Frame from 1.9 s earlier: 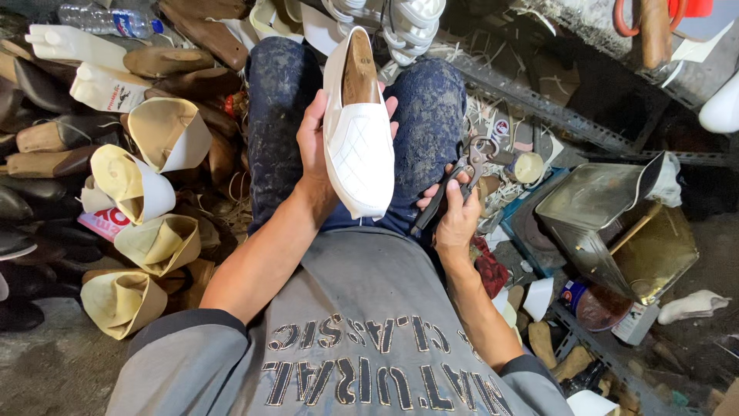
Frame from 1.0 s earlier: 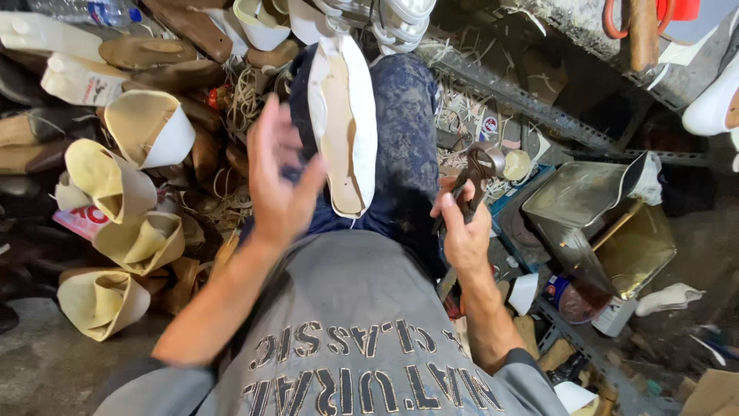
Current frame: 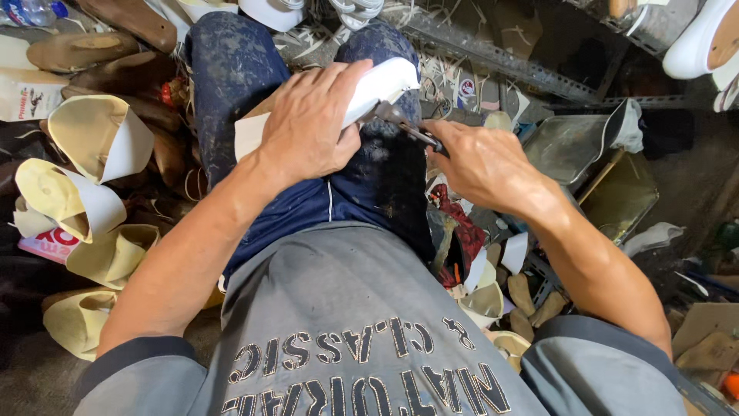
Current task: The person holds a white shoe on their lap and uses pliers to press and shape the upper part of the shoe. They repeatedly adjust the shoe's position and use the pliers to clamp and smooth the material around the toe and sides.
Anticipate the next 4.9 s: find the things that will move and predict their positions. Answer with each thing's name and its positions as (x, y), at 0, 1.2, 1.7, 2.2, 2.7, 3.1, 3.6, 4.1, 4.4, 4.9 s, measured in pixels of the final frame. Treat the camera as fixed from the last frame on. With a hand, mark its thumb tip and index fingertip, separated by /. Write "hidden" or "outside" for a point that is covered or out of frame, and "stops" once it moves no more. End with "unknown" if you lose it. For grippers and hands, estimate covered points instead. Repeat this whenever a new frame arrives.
white slip-on shoe on a wooden last: (335, 106) (341, 116) (330, 127) (335, 110) (332, 118) (333, 121) (337, 110) (345, 112) (352, 114) (340, 124)
metal pincer pliers with black handles: (416, 132) (420, 155) (414, 163) (425, 152) (420, 142) (421, 163) (419, 144) (422, 147) (430, 143) (423, 155)
left hand: (351, 127)/(365, 64) (358, 133)/(373, 73) (368, 140)/(378, 95) (363, 112)/(364, 72) (372, 122)/(374, 78) (379, 127)/(381, 79) (371, 111)/(377, 74) (378, 117)/(384, 75) (379, 119)/(385, 78) (384, 135)/(384, 93)
right hand: (428, 150)/(426, 121) (431, 173)/(426, 140) (441, 186)/(436, 158) (447, 171)/(436, 132) (450, 159)/(439, 129) (428, 186)/(428, 161) (431, 166)/(426, 129) (418, 169)/(416, 184) (429, 166)/(445, 176) (449, 175)/(432, 151)

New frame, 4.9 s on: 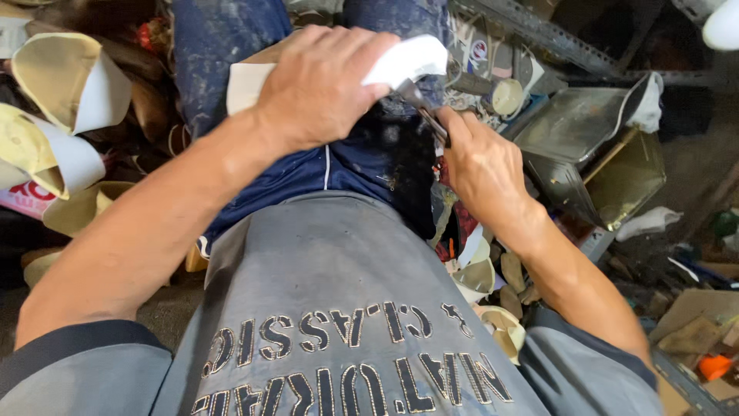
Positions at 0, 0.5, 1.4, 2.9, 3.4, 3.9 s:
white slip-on shoe on a wooden last: (341, 75) (338, 69) (358, 53) (358, 61) (345, 81) (358, 58)
metal pincer pliers with black handles: (432, 118) (426, 115) (435, 97) (440, 116) (410, 159) (404, 204)
left hand: (389, 92)/(394, 39) (392, 69)/(392, 26) (383, 46)/(393, 10) (401, 52)/(393, 27) (414, 84)/(397, 56) (407, 71)/(396, 27)
right hand: (459, 142)/(442, 115) (431, 151)/(429, 114) (430, 117)/(439, 129) (433, 132)/(433, 143) (409, 179)/(412, 179) unknown

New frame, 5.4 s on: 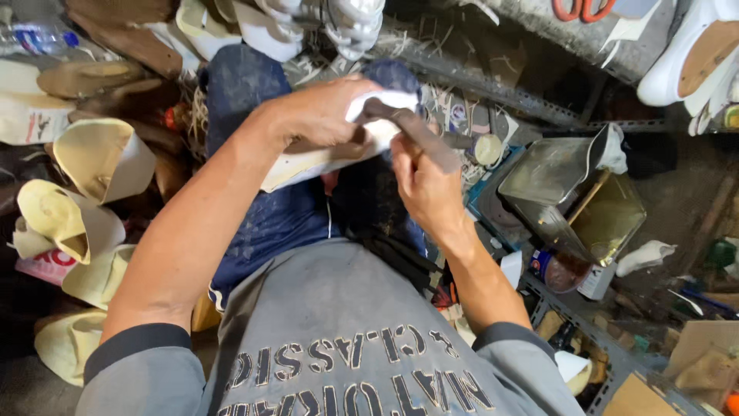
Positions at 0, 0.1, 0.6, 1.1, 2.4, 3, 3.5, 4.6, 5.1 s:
white slip-on shoe on a wooden last: (341, 139) (340, 136) (332, 133) (328, 134) (334, 152) (353, 144) stops
cobbler's hammer with wooden handle: (416, 133) (429, 136) (468, 143) (467, 161) (516, 141) (496, 154) (479, 137) (429, 190) (455, 132)
left hand: (371, 137)/(383, 94) (368, 137)/(381, 104) (364, 143)/(391, 97) (390, 140)/(362, 116) (393, 182)/(388, 125) (347, 174)/(330, 127) (349, 175)/(334, 134) stops
right hand: (411, 139)/(403, 108) (406, 140)/(406, 134) (449, 150)/(439, 148) (441, 172)/(434, 164) (482, 151)/(471, 170) (470, 160)/(457, 179) (418, 144)/(429, 144) (413, 191)/(416, 184) (428, 144)/(429, 150)

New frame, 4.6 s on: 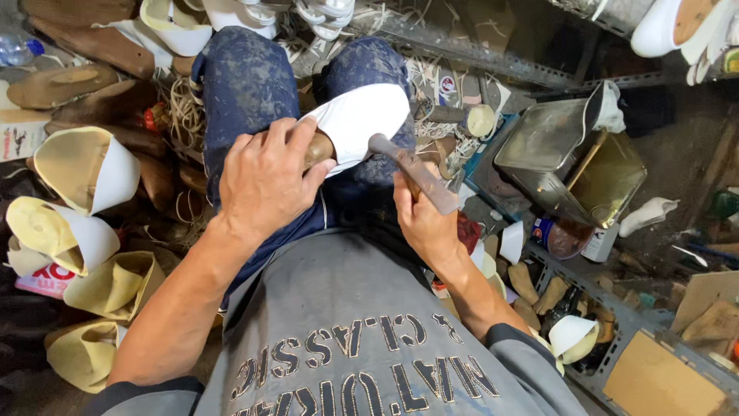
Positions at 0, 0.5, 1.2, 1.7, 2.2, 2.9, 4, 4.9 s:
white slip-on shoe on a wooden last: (337, 133) (337, 133) (332, 131) (317, 133) (302, 119) (309, 122) (319, 114) (339, 131)
metal pincer pliers with black handles: (389, 233) (389, 233) (389, 233) (389, 233) (389, 233) (389, 233) (386, 224) (395, 179)
cobbler's hammer with wooden handle: (416, 173) (436, 109) (433, 119) (488, 51) outside stops
left hand: (329, 164)/(313, 123) (331, 162)/(311, 123) (331, 160)/(311, 122) (322, 177)/(319, 157) (246, 102)/(296, 69) (268, 102)/(317, 92) (293, 164)/(332, 166) (326, 109)/(322, 109)
right hand: (401, 175)/(405, 168) (412, 124)/(415, 131) (422, 129)/(424, 119) outside (391, 85)/(395, 55) (376, 85)/(381, 57) (395, 230)/(397, 221) (395, 190)/(385, 191)

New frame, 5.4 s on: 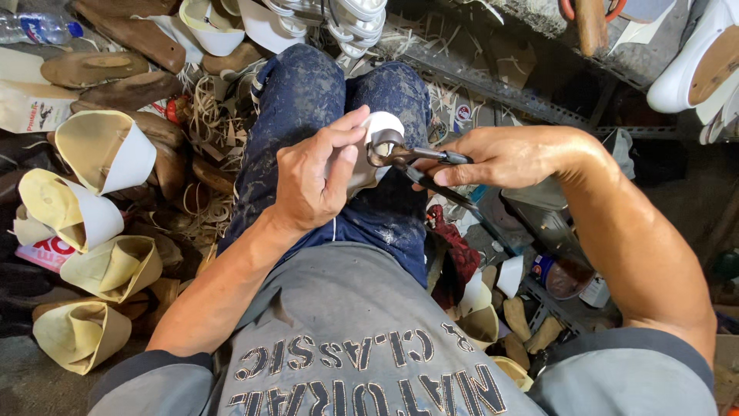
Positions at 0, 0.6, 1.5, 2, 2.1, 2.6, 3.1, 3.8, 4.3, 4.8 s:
white slip-on shoe on a wooden last: (369, 150) (368, 139) (367, 139) (364, 138) (364, 141) (365, 140) (391, 143) (347, 134) (357, 150) (365, 150)
metal pincer pliers with black handles: (427, 168) (488, 155) (419, 161) (462, 162) (431, 172) (409, 156) (464, 160) (425, 197) (416, 195) (425, 170)
left hand: (358, 143)/(365, 137) (372, 150)/(362, 95) (363, 142)/(370, 88) (353, 131)/(362, 91) (351, 131)/(366, 88) (357, 133)/(370, 86) (391, 158)/(399, 113) (349, 130)/(336, 117) (343, 130)/(338, 136) (366, 157)/(362, 117)
right hand: (428, 177)/(418, 183) (479, 176)/(488, 206) (425, 169)/(410, 189) (470, 183)/(457, 202) (440, 188)/(423, 204) (420, 172)/(401, 182) (486, 189)/(495, 162) (431, 217)/(425, 199) (421, 211)/(410, 211) (430, 187)/(411, 202)

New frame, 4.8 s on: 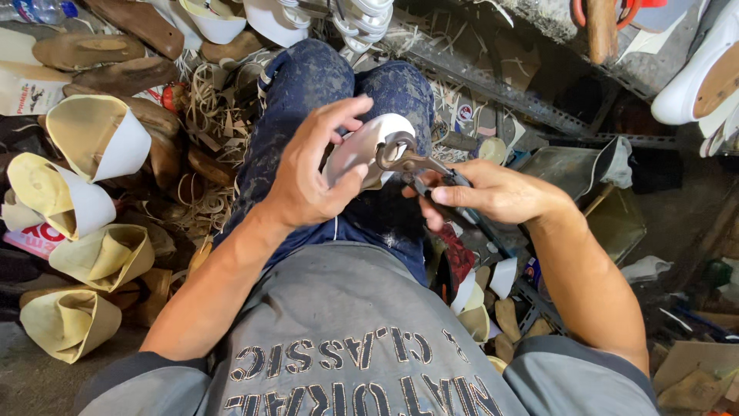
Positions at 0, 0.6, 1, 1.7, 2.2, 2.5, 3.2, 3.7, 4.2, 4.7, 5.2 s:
white slip-on shoe on a wooden last: (369, 153) (385, 154) (368, 141) (382, 158) (363, 158) (354, 172) (378, 147) (387, 163) (385, 170) (341, 124) (333, 120)
metal pincer pliers with black handles: (430, 176) (450, 194) (460, 207) (438, 202) (407, 275) (413, 253) (425, 219) (426, 230) (454, 237) (578, 4) (428, 151)
left hand: (370, 160)/(368, 119) (393, 179)/(393, 121) (371, 148)/(377, 96) (387, 183)/(399, 123) (375, 200)/(379, 154) (363, 240)/(376, 187) (385, 155)/(395, 112) (386, 187)/(408, 129) (395, 196)/(424, 149) (347, 108)/(347, 52) (338, 60)/(338, 63)
right hand: (434, 193)/(413, 206) (486, 215)/(462, 177) (447, 233)/(432, 230) (438, 216)/(427, 234) (410, 295)/(410, 279) (405, 260)/(415, 262) (432, 233)/(412, 227) (432, 244)/(405, 239) (446, 248)/(440, 278) (563, 24)/(547, 12) (427, 161)/(408, 152)

